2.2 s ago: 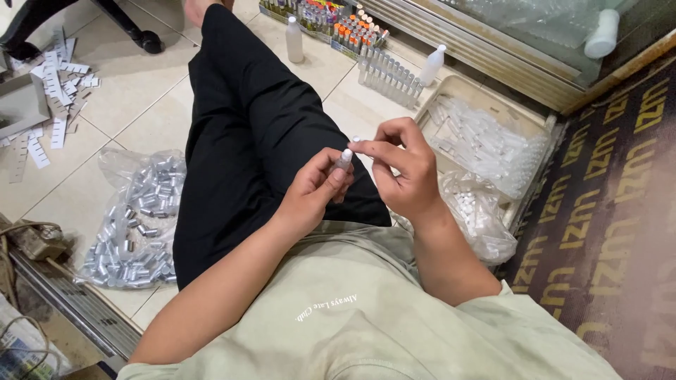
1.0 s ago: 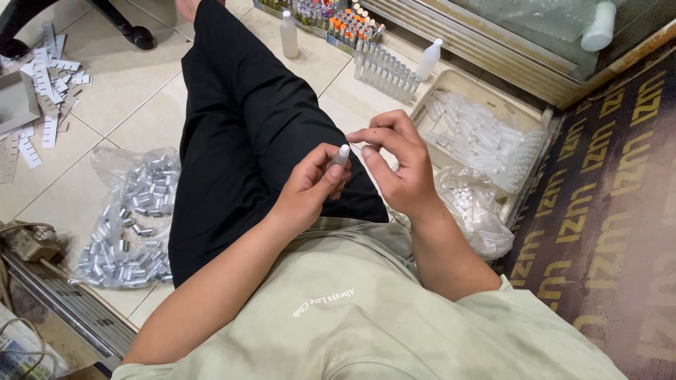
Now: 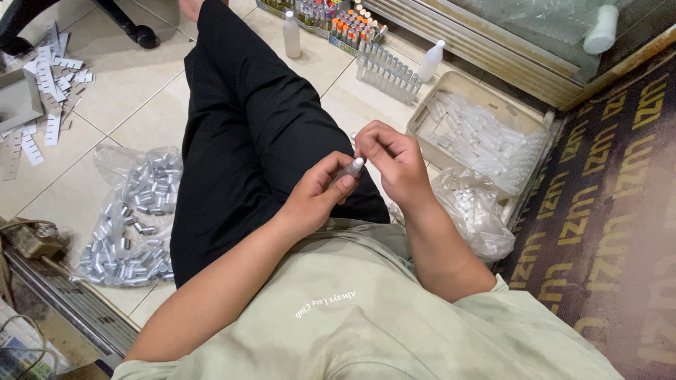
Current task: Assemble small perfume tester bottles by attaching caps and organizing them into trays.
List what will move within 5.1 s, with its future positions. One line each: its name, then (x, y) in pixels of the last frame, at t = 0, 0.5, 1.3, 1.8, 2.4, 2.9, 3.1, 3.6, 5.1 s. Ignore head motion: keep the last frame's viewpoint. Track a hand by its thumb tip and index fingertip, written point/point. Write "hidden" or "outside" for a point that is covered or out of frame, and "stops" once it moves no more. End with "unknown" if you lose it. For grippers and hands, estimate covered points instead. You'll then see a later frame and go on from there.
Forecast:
small frosted roller bottle: (351, 172) (347, 170) (389, 142) (385, 147) (386, 151) (384, 154) (386, 164) (357, 160) (345, 171)
silver metal cap: hidden hidden hidden hidden (125, 184) (307, 136) (345, 141) (326, 139) (398, 141)
left hand: (353, 175)/(360, 178) (340, 166)/(360, 161) (162, 223)/(163, 219) (159, 233)/(146, 230) (120, 175)/(125, 184) (307, 142)/(312, 126) (338, 136)/(347, 127) (316, 135)/(339, 138) (335, 153)/(362, 172)
right hand: (362, 136)/(357, 159) (345, 174)/(332, 154) (398, 133)/(377, 131) (393, 139)/(374, 137) (389, 145)/(374, 142) (385, 156)/(379, 143) (378, 170)/(381, 149) (351, 162)/(352, 147) (390, 135)/(396, 121)

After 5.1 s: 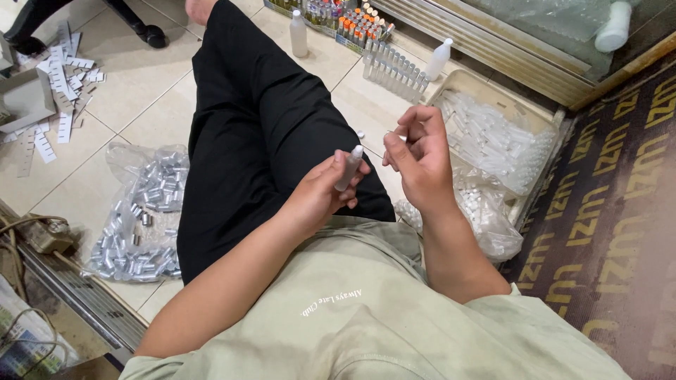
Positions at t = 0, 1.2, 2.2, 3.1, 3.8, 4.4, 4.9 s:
silver metal cap: (401, 140) (365, 157) (363, 161) stops
left hand: (339, 152)/(366, 171) (363, 167)/(358, 153) (363, 171)/(356, 159) stops
right hand: (394, 134)/(400, 120) (366, 154)/(366, 147) (368, 152)/(367, 154) (361, 158)/(363, 157) (360, 161)/(361, 155) (360, 162)/(359, 154) (358, 159)/(362, 164)

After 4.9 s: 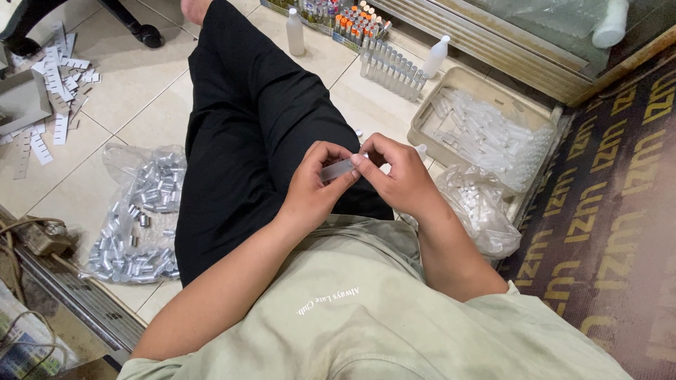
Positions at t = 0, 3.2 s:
small frosted roller bottle: (339, 169) (337, 152)
left hand: (357, 166)/(351, 159) (325, 100)/(361, 91)
right hand: (355, 156)/(359, 162) (340, 143)/(343, 141)

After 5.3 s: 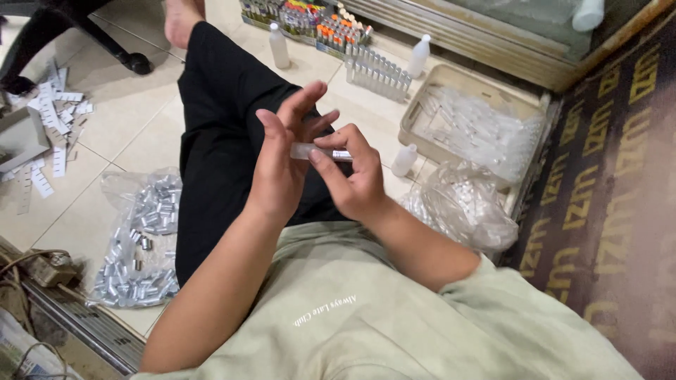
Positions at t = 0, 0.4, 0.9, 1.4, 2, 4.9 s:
small frosted roller bottle: (311, 152) (485, 81) (338, 171) (309, 165) (303, 155) (309, 158)
silver metal cap: (341, 156) (530, 95) (360, 165) (336, 162) (333, 156) (339, 159)
left hand: (264, 118)/(319, 91) (202, 106)/(253, 82) (259, 122)/(317, 109) (254, 118)/(316, 102) (239, 117)/(314, 105) (256, 108)/(340, 101)
right hand: (315, 153)/(319, 148) (490, 90)/(496, 85) (341, 166)/(341, 155) (305, 160)/(309, 150) (305, 159)/(311, 154) (317, 165)/(316, 157)

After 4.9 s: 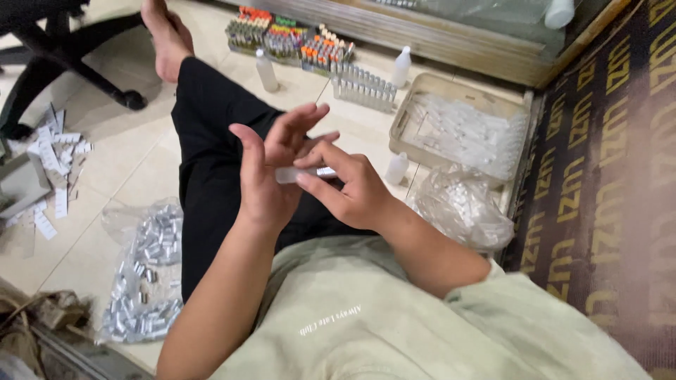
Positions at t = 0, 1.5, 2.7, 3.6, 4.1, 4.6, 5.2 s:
small frosted roller bottle: (297, 174) (352, 200) (312, 190) (353, 209) (306, 174) (503, 106) (456, 111)
silver metal cap: (326, 172) (367, 192) (340, 183) (366, 200) (335, 170) (399, 147) (499, 113)
left hand: (240, 133)/(321, 117) (261, 121)/(329, 123) (250, 124)/(327, 119) (237, 123)/(303, 120) (243, 123)/(326, 111) (185, 130)/(252, 103) (193, 125)/(258, 109)
right hand: (306, 180)/(304, 172) (355, 196)/(346, 181) (310, 188)/(316, 182) (354, 205)/(346, 189) (313, 169)/(317, 172) (474, 141)/(465, 139) (461, 118)/(467, 103)

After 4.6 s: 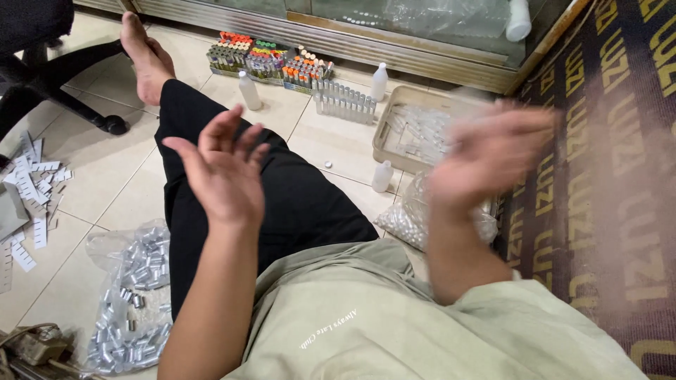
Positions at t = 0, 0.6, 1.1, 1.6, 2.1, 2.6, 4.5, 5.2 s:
small frosted roller bottle: (473, 107) (432, 115) (326, 210) (309, 189) (481, 93) (356, 199) (290, 185) (297, 187)
silver metal cap: (383, 152) (470, 114) (339, 200) (331, 184) (524, 112) (369, 186) (315, 181) (318, 185)
left hand: (177, 147)/(241, 118) (185, 141)/(247, 124) (242, 138)/(303, 135) (286, 141)/(323, 133) (188, 131)/(230, 120) (254, 140)/(288, 134) (252, 140)/(317, 139) (221, 134)/(290, 117)
right hand: (451, 140)/(443, 139) (438, 121)/(441, 107) (329, 205)/(326, 195) (299, 187)/(305, 183) (473, 107)/(480, 97) (358, 194)/(350, 182) (292, 191)/(297, 187) (304, 191)/(302, 185)

